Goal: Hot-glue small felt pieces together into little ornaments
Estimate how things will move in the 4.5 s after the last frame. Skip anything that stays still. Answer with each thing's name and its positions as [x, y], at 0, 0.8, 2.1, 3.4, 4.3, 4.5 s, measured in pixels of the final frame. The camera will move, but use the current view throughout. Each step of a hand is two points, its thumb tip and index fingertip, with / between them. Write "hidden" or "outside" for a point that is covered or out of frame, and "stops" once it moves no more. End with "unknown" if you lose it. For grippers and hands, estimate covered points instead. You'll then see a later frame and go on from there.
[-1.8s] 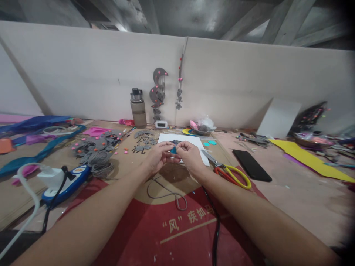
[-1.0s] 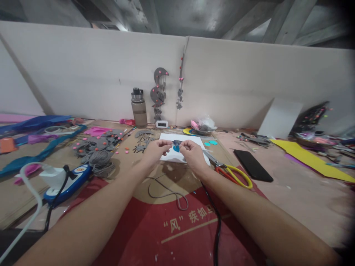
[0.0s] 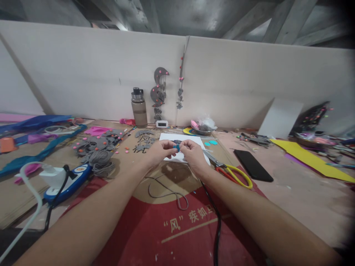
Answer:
small teal felt piece: [177, 148] [176, 149] [147, 124] [158, 131] stops
thin grey cord: [172, 193] [173, 193] [167, 193] stops
blue hot glue gun: [177, 142] [177, 142] [177, 142] [184, 134] [181, 137] [180, 137]
left hand: [179, 151]/[178, 150] [176, 151]/[177, 151] [146, 124]/[144, 125] [157, 131]/[156, 132] [159, 131]/[160, 133] [159, 131]/[160, 133]
right hand: [180, 147]/[181, 148] [178, 151]/[177, 151] [164, 167]/[159, 168] [183, 145]/[182, 140] [178, 147]/[177, 144] [178, 147]/[177, 144]

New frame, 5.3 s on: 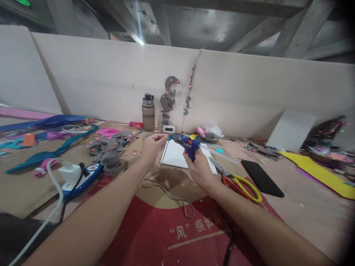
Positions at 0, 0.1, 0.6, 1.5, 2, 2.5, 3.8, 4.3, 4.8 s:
small teal felt piece: [170, 137] [170, 137] [170, 138] [168, 136] [174, 138] [178, 144] [181, 148] stops
left hand: [169, 136]/[169, 138] [169, 136]/[169, 138] [170, 136]/[169, 138] [167, 135]/[166, 137] [172, 139]/[173, 139] [177, 143]/[179, 143] [179, 144]/[179, 145] stops
right hand: [186, 154]/[185, 149] [187, 154]/[185, 149] [186, 154]/[185, 148] [188, 153]/[187, 148] [187, 155]/[192, 158] [180, 148]/[186, 144] [185, 146]/[185, 150] stops

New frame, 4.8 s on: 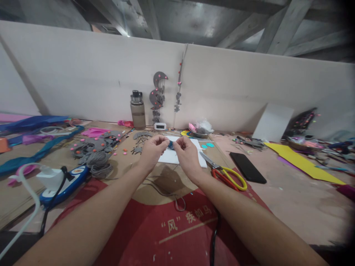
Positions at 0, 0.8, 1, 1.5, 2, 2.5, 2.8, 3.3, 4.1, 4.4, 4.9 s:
small teal felt piece: [171, 145] [172, 145] [173, 146] [175, 147] [173, 149] [175, 149] [175, 149] [174, 150] [166, 144] [155, 138] [136, 128]
thin grey cord: [168, 194] [168, 194] [168, 194] [168, 194] [168, 195] [169, 194] [169, 194] [169, 195] [169, 194] [168, 193] [166, 184]
left hand: [169, 141]/[169, 143] [170, 142]/[169, 144] [172, 142]/[172, 144] [174, 146]/[175, 144] [172, 147]/[172, 148] [172, 144]/[173, 149] [172, 142]/[174, 148] [174, 149]/[175, 149] [164, 143]/[165, 144] [154, 137]/[154, 138] [135, 127]/[133, 129]
right hand: [176, 143]/[177, 146] [176, 142]/[173, 144] [178, 142]/[176, 145] [180, 145]/[178, 148] [178, 147]/[176, 150] [179, 146]/[178, 149] [180, 147]/[178, 149] [179, 149]/[178, 151] [177, 149]/[174, 149] [176, 148]/[175, 152] [169, 155]/[168, 163]

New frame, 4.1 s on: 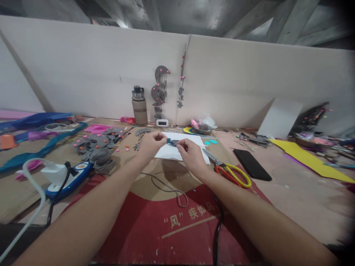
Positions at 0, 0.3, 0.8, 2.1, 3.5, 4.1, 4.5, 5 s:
small teal felt piece: [169, 140] [157, 134] [138, 124] [157, 130] [160, 127] stops
thin grey cord: [171, 190] [170, 189] [169, 181] [166, 177] [169, 181] stops
blue hot glue gun: [175, 143] [175, 143] [175, 143] [190, 131] [180, 132] stops
left hand: [166, 139]/[167, 141] [156, 133]/[156, 135] [137, 123]/[135, 125] [156, 129]/[156, 131] [159, 128]/[160, 128] stops
right hand: [179, 145]/[177, 146] [179, 144]/[177, 148] [171, 151]/[170, 159] [189, 142]/[189, 139] [179, 146]/[178, 140] stops

